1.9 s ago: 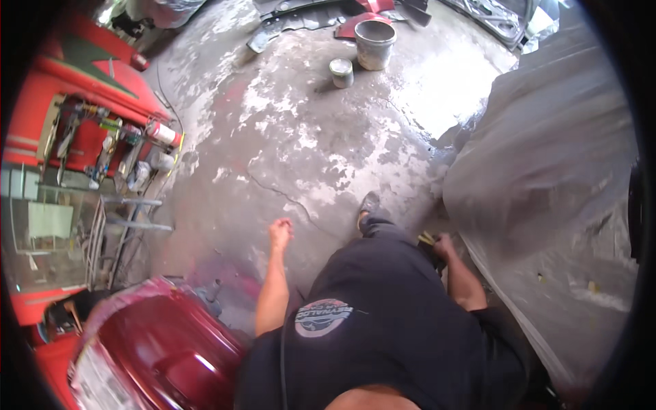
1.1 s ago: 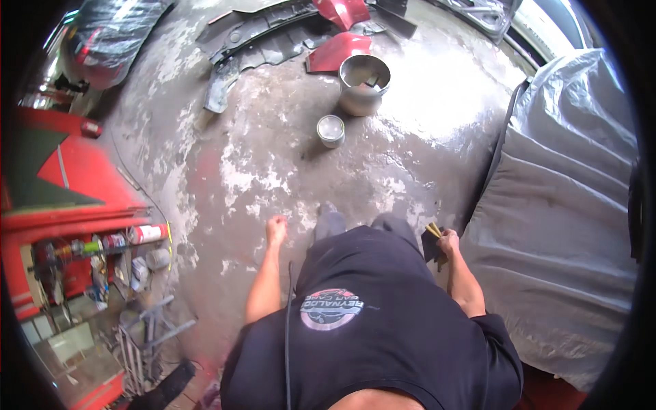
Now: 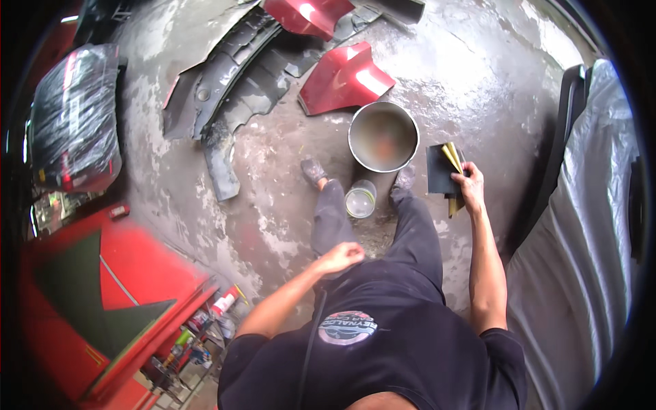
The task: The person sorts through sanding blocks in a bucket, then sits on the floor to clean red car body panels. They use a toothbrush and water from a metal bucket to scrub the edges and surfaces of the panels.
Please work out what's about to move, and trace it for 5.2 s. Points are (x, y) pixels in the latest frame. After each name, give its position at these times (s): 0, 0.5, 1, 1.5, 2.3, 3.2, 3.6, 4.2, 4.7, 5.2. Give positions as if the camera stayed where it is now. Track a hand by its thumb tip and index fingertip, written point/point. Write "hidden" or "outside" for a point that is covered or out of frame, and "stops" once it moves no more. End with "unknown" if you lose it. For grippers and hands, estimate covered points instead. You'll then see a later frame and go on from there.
yellow-backed sandpaper sheet: (454, 195) (428, 187) (441, 142) (449, 130) (416, 146) (416, 141) (421, 152) (418, 157) (404, 150) (389, 127)
curled gray and yellow sandpaper bundle: (444, 167) (430, 163) (447, 135) (453, 120) (403, 126) (400, 118) (408, 131) (406, 138) (396, 129) (378, 128)
small paint can: (360, 201) (360, 201) (359, 218) (368, 213) hidden hidden hidden hidden (365, 197) (365, 197)
left hand: (363, 260)/(363, 254) (360, 265)/(365, 269) (352, 213)/(355, 208) (357, 222)/(371, 210) (315, 179)/(303, 181) (380, 211)/(373, 203) (408, 225)/(411, 222) (383, 204)/(385, 199) (366, 259)/(369, 256) (377, 145)/(375, 137)
right hand: (455, 176)/(458, 170) (435, 170)/(442, 169) (451, 125)/(458, 124) (459, 115)/(465, 109) (415, 138)/(416, 127) (411, 127)/(412, 122) (418, 141)/(420, 137) (417, 149)/(419, 143) (403, 134)/(406, 129) (389, 140)/(390, 133)

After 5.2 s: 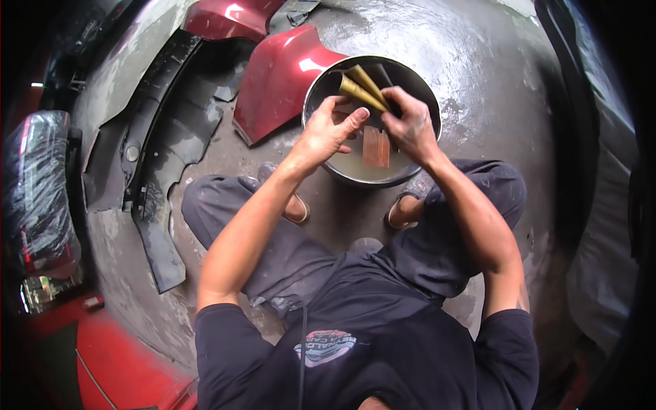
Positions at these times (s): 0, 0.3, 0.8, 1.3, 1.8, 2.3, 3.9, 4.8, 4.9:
yellow-backed sandpaper sheet: (379, 84) (376, 112) (403, 110) (421, 95) (432, 89) (420, 88) (369, 106) (362, 111) (362, 112)
curled gray and yellow sandpaper bundle: (359, 88) (352, 100) (339, 110) (333, 111) (308, 99) (372, 102) hidden hidden hidden
left hand: (368, 112)/(358, 111) (364, 112)/(365, 118) (345, 114)/(338, 105) (328, 108)/(321, 95) (320, 95)/(305, 83) (363, 105)/(358, 91) (334, 107)/(325, 96) (350, 113)/(345, 105) (348, 113)/(341, 104)
right hand: (388, 110)/(384, 97) (370, 141)/(368, 123) (411, 110)/(410, 95) (429, 95)/(431, 75) (440, 87)/(452, 61) (437, 94)/(435, 63) (411, 93)/(409, 79) (386, 123)/(382, 112) (391, 120)/(389, 111)

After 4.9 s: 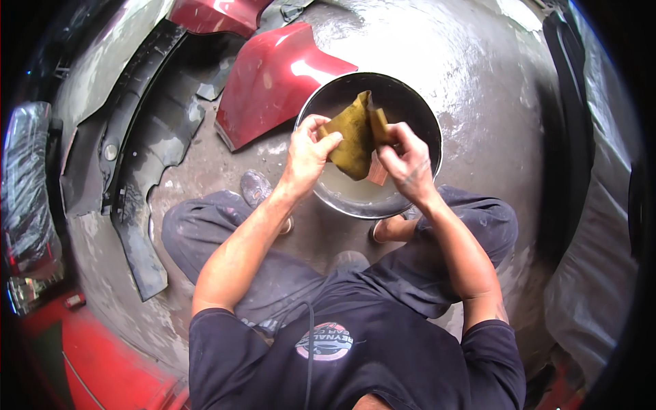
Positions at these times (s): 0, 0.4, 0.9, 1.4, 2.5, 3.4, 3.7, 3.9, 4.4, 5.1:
yellow-backed sandpaper sheet: (356, 135) (371, 132) (363, 141) (367, 147) (368, 163) (378, 149) (383, 149) (393, 140) (381, 108) (369, 118)
left hand: (340, 136)/(333, 124) (345, 135)/(335, 124) (342, 138)/(344, 130) (343, 146)/(345, 136) (361, 159)/(354, 158) (342, 149)/(343, 142) (340, 147)/(342, 140) (331, 141)/(332, 137) (318, 118)/(321, 108) (357, 139)/(348, 107)
right hand: (387, 146)/(385, 137) (406, 141)/(402, 127) (407, 133)/(413, 88) (386, 145)/(384, 127) (373, 153)/(371, 150) (397, 126)/(398, 123) (404, 122)/(405, 118) (422, 112)/(423, 107) (429, 108)/(430, 90) (387, 127)/(390, 120)

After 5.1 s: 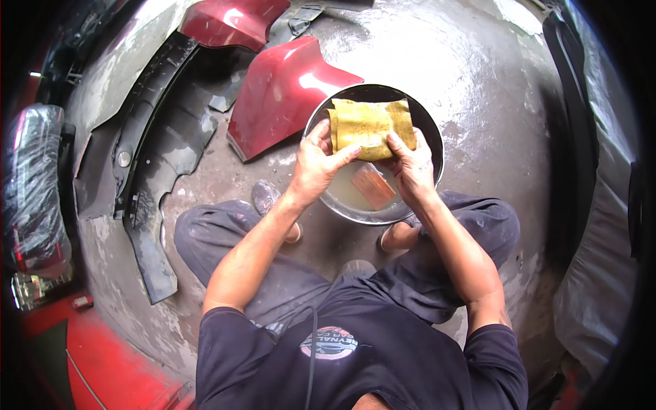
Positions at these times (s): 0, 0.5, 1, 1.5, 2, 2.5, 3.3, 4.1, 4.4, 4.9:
yellow-backed sandpaper sheet: (371, 128) (365, 131) (364, 135) (361, 136) (345, 164) (372, 153) (366, 149) (365, 149) (366, 153) (352, 143)
left hand: (360, 147)/(351, 118) (345, 142)/(344, 115) (344, 140)/(346, 117) (342, 142)/(344, 119) (331, 163)/(347, 146) (347, 151)/(342, 123) (345, 147)/(343, 130) (345, 147)/(347, 136) (344, 149)/(347, 136) (330, 138)/(331, 129)
right hand: (389, 136)/(392, 129) (381, 146)/(387, 126) (375, 152)/(382, 128) (371, 154)/(376, 129) (373, 162)/(377, 111) (386, 138)/(385, 128) (391, 138)/(398, 113) (392, 133)/(395, 134) (391, 133)/(392, 133) (381, 148)/(382, 142)

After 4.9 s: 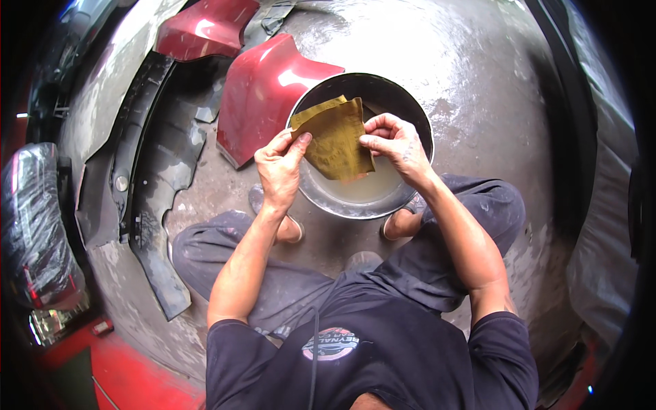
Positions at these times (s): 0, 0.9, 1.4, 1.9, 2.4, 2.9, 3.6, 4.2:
yellow-backed sandpaper sheet: (334, 138) (339, 143) (339, 142) (340, 141) (338, 139) (339, 138) (351, 146) (357, 134)
left hand: (310, 137)/(310, 127) (313, 141)/(313, 128) (316, 140)/(316, 127) (313, 139)/(309, 125) (307, 135)/(302, 128) (308, 136)/(295, 126) (322, 142)/(311, 115) (331, 152)/(328, 133)
right hand: (365, 139)/(366, 132) (367, 134)/(368, 137) (368, 133)/(367, 133) (370, 132)/(372, 135) (372, 130)/(374, 133) (373, 130)/(376, 132) (368, 131)/(369, 126) (383, 114)/(388, 116)

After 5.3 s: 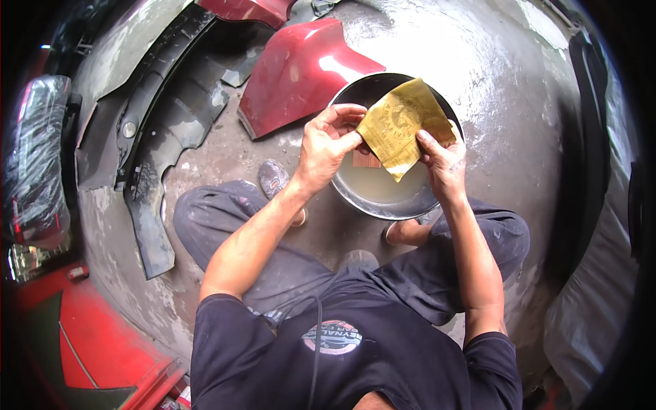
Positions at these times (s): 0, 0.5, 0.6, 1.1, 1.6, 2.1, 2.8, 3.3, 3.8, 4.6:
yellow-backed sandpaper sheet: (404, 127) (398, 126) (398, 127) (396, 129) (400, 127) (400, 132) (394, 136) (395, 138) stops
left hand: (364, 133)/(362, 108) (354, 117)/(356, 121) (360, 124)/(359, 121) (364, 132)/(357, 126) (367, 133)/(368, 135) (373, 150)/(374, 146) (368, 148)/(367, 146) (367, 153)/(369, 148) (370, 155)/(371, 150) (373, 159)/(372, 148)
right hand: (421, 132)/(427, 122) (420, 134)/(427, 125) (421, 133)/(428, 125) (417, 138)/(424, 129) (421, 131)/(424, 120) (426, 126)/(420, 117) (425, 128)/(431, 124) (430, 124)/(431, 124) stops

